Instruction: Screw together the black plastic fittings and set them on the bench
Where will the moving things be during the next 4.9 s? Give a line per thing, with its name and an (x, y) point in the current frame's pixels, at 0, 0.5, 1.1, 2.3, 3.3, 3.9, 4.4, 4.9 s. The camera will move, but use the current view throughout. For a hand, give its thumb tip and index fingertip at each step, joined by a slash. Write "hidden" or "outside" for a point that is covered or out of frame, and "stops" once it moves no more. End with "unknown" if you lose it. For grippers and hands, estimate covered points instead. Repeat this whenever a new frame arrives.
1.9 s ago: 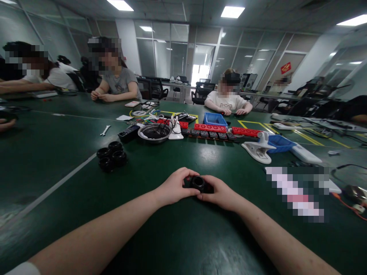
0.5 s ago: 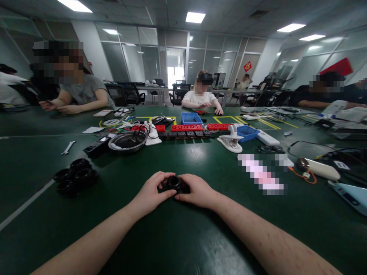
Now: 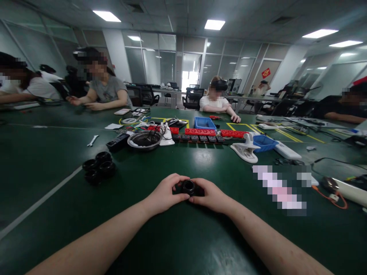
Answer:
left hand: (188, 196)/(191, 181) (187, 196)/(184, 182) (186, 204)/(193, 183) (189, 202)/(191, 185) (189, 200)/(193, 183) (189, 199)/(191, 185) (190, 196)/(186, 184) (188, 199)/(192, 182)
right hand: (190, 200)/(186, 186) (187, 195)/(191, 191) (196, 207)/(186, 188) (193, 202)/(192, 193) (196, 205)/(188, 189) (190, 206)/(186, 180) (187, 198)/(193, 189) (195, 203)/(190, 193)

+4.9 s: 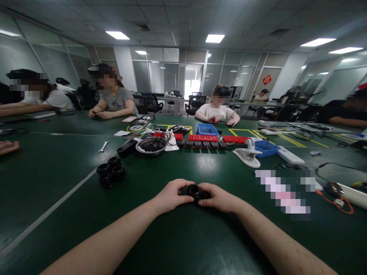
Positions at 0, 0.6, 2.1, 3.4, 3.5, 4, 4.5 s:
left hand: (193, 200)/(197, 185) (193, 198)/(195, 185) (192, 196)/(193, 184) (193, 197)/(191, 181) (192, 198)/(189, 177) (196, 200)/(189, 190) (194, 205)/(192, 184)
right hand: (200, 204)/(195, 195) (195, 207)/(191, 187) (192, 203)/(194, 187) (195, 203)/(195, 187) (198, 194)/(198, 178) (189, 192)/(195, 183) (195, 199)/(192, 180)

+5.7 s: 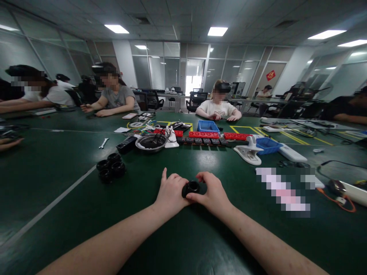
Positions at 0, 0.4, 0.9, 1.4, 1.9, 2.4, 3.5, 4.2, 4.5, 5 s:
left hand: (195, 199)/(189, 188) (192, 200)/(192, 184) (198, 202)/(189, 187) (193, 203)/(192, 182) (192, 199)/(190, 188) (194, 206)/(191, 180) (192, 201)/(186, 190) (194, 207)/(187, 188) (191, 203)/(187, 192) (196, 210)/(190, 186)
right hand: (189, 195)/(197, 180) (193, 193)/(191, 180) (187, 192)/(196, 183) (193, 194)/(191, 178) (190, 195)/(194, 185) (191, 199)/(192, 176) (189, 197)/(194, 186) (190, 201)/(195, 183) (193, 198)/(191, 185) (193, 202)/(192, 179)

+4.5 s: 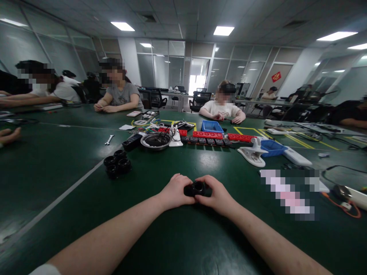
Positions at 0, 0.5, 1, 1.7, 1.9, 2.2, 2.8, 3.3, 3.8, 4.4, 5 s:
left hand: (196, 201)/(192, 191) (201, 208)/(195, 185) (198, 206)/(197, 190) (203, 206)/(195, 194) (200, 208)/(195, 193) (198, 204)/(196, 190) (198, 197)/(193, 185) (198, 196)/(189, 187) (194, 197)/(195, 181) (197, 197)/(194, 186) (194, 193)/(196, 173)
right hand: (198, 197)/(196, 184) (198, 201)/(197, 178) (200, 202)/(193, 187) (194, 199)/(202, 190) (199, 201)/(197, 189) (201, 203)/(196, 179) (197, 190)/(195, 181) (194, 192)/(200, 179) (199, 192)/(194, 177) (196, 191)/(194, 180) (203, 199)/(198, 174)

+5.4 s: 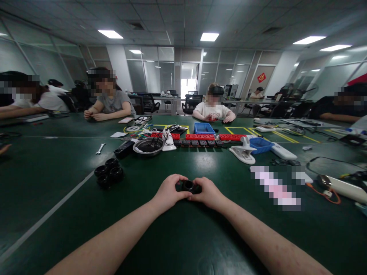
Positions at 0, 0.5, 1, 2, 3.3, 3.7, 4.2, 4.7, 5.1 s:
right hand: (188, 198)/(192, 189) (193, 198)/(187, 182) (188, 193)/(195, 189) (194, 201)/(192, 190) (190, 194)/(196, 188) (192, 202)/(194, 191) (192, 204)/(189, 189) (189, 196)/(196, 188) (193, 200)/(193, 192)

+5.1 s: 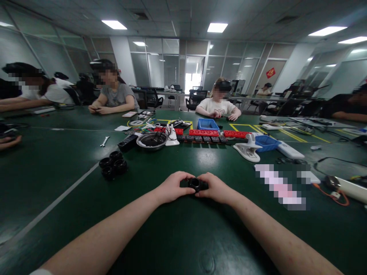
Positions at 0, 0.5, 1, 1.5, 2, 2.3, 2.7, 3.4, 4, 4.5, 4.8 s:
black plastic fitting with wing tabs: (195, 183) (194, 181) (193, 180) (193, 184) (195, 182) (195, 184) (195, 183) (196, 183) (197, 183) (199, 181) (212, 171)
left hand: (193, 191)/(196, 180) (197, 191)/(193, 176) (197, 188)/(191, 177) (193, 193)/(196, 179) (197, 191)/(195, 179) (195, 193)/(196, 180) (197, 191)/(195, 179) (197, 190)/(195, 179) (198, 197)/(195, 176) (198, 198)/(196, 188) (196, 194)/(192, 182)
right hand: (196, 194)/(196, 186) (192, 193)/(192, 181) (193, 188)/(198, 185) (197, 197)/(193, 186) (192, 196)/(196, 183) (196, 196)/(196, 188) (193, 194)/(196, 181) (193, 193)/(199, 183) (197, 201)/(193, 173) (193, 186)/(195, 174) (207, 174)/(211, 164)

